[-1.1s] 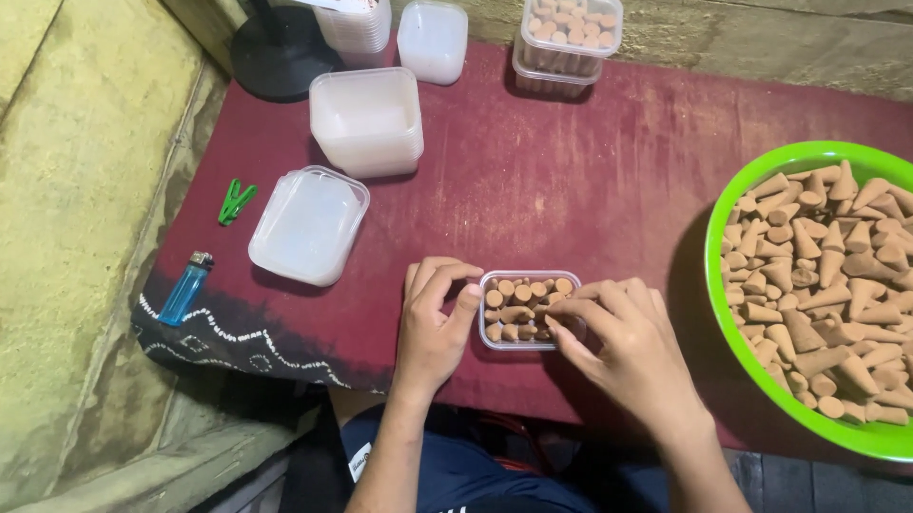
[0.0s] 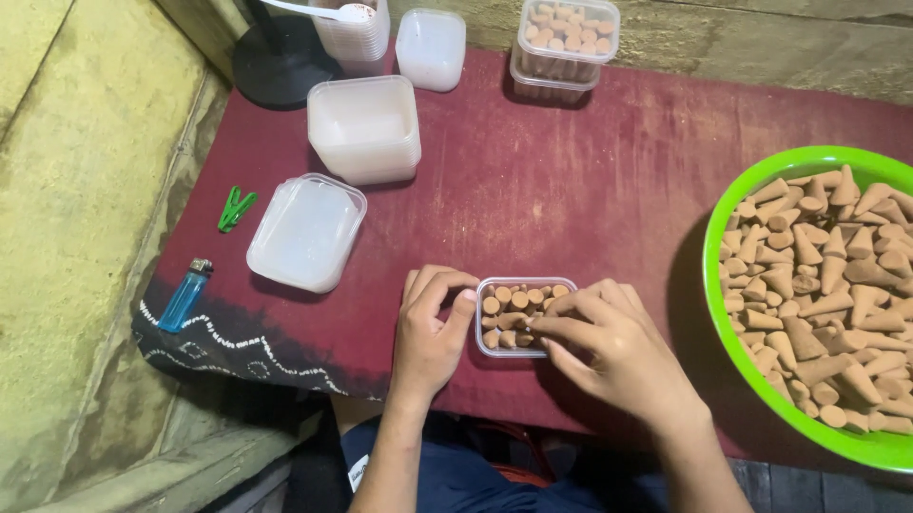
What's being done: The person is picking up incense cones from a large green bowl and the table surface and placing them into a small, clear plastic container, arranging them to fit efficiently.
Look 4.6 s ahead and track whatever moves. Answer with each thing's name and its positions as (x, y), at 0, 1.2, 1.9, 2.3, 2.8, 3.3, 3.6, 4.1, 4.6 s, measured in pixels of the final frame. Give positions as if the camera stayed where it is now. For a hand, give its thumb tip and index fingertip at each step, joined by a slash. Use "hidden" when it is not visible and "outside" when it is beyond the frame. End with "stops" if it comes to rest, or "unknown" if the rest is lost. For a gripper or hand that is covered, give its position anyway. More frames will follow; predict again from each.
left hand: (472, 290)/(477, 289) (470, 290)/(476, 286) (483, 301)/(485, 292) (484, 301)/(485, 297) (483, 298)/(486, 295) (485, 298)/(486, 296) (491, 309)/(487, 295) (498, 337)/(508, 323) (517, 357)/(521, 338)
right hand: (544, 341)/(532, 326) (570, 317)/(566, 268) (562, 334)/(564, 276) (571, 326)/(560, 281) (569, 323)/(560, 284) (577, 320)/(559, 290) stops

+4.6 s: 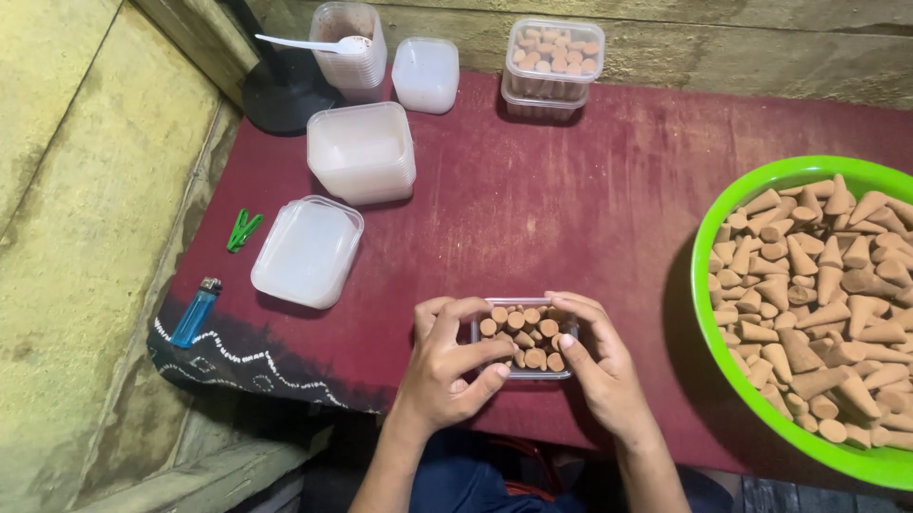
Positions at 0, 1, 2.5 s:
left hand: (506, 367)/(512, 349) (477, 320)/(481, 304) (458, 295)/(459, 289)
right hand: (563, 336)/(551, 303) (570, 335)/(558, 310) outside

